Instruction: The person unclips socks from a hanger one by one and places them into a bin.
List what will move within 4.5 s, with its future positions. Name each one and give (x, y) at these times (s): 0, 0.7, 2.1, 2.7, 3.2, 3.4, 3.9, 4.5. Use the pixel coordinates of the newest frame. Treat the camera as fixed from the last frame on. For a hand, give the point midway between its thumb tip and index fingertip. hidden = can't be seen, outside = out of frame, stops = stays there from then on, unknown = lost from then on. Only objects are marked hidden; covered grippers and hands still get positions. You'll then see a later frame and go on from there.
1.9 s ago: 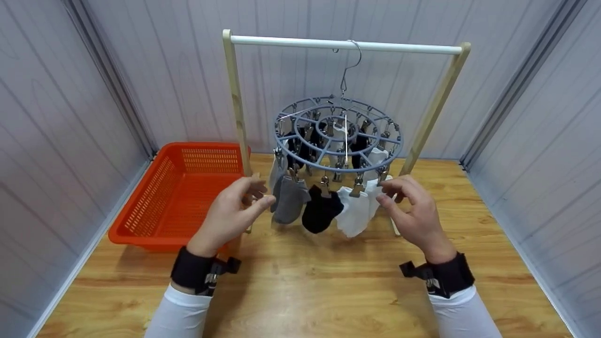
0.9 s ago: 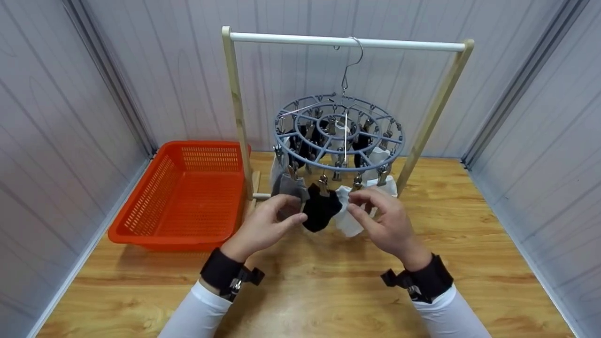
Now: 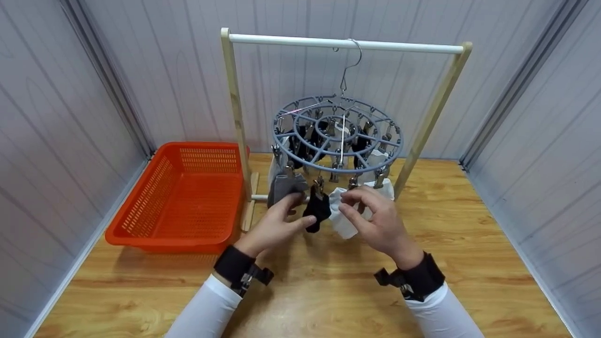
black sock: (317, 209) (312, 214) (318, 229) (315, 227) (311, 227) (310, 229) (290, 234) (256, 215)
left hand: (306, 203) (309, 207) (320, 222) (315, 220) (308, 222) (307, 224) (289, 223) (262, 203)
right hand: (338, 201) (327, 198) (322, 183) (327, 185) (326, 187) (326, 187) (322, 185) (334, 184)

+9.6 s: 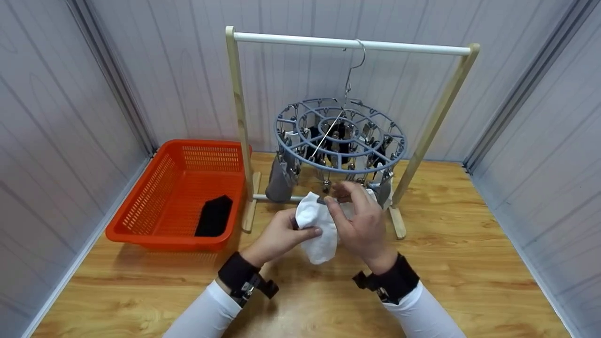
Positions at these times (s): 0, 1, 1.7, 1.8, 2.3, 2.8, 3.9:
white sock: (317, 228) (319, 231) (317, 230) (316, 230) (313, 230) (308, 235) (281, 220)
left hand: (318, 223) (319, 228) (316, 227) (315, 226) (311, 227) (307, 227) (281, 208)
right hand: (327, 190) (328, 188) (329, 189) (329, 190) (331, 188) (331, 187) (370, 167)

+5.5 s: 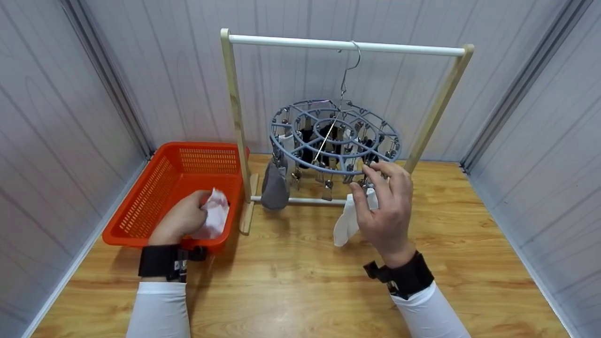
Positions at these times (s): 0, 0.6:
left hand: (204, 198) (204, 185)

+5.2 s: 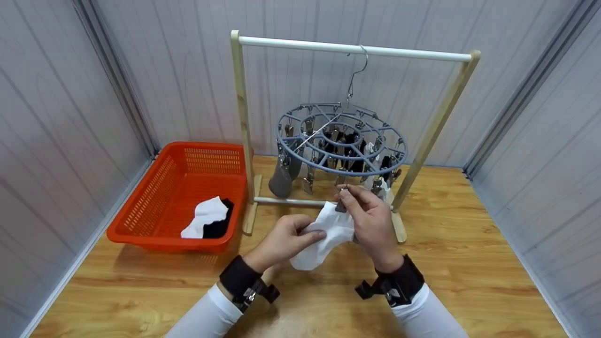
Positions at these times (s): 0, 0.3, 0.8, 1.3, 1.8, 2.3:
white sock: (324, 236) (323, 236) (321, 236) (306, 246) (281, 228) (249, 212)
left hand: (319, 234) (319, 234) (315, 235) (309, 236) (286, 216) (252, 195)
right hand: (337, 189) (337, 190) (339, 190) (339, 188) (348, 186) (367, 180)

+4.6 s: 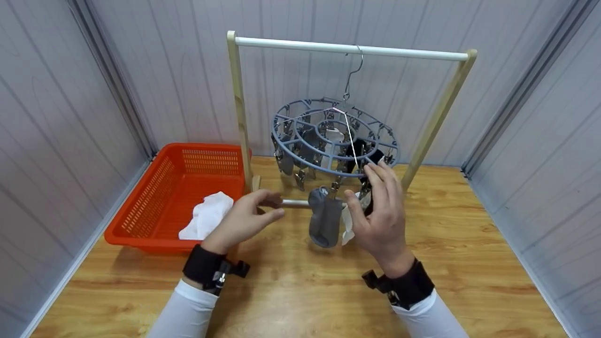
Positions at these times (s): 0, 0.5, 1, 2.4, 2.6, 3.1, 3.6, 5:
gray sock: (325, 219) (320, 220) (314, 226) (324, 234) (325, 235) (324, 235) (324, 236) (307, 233)
left hand: (281, 202) (305, 210) (312, 216) (322, 223) (322, 226) (322, 228) (320, 231) (306, 220)
right hand: (354, 178) (349, 181) (345, 183) (341, 184) (341, 183) (339, 188) (339, 189) (363, 181)

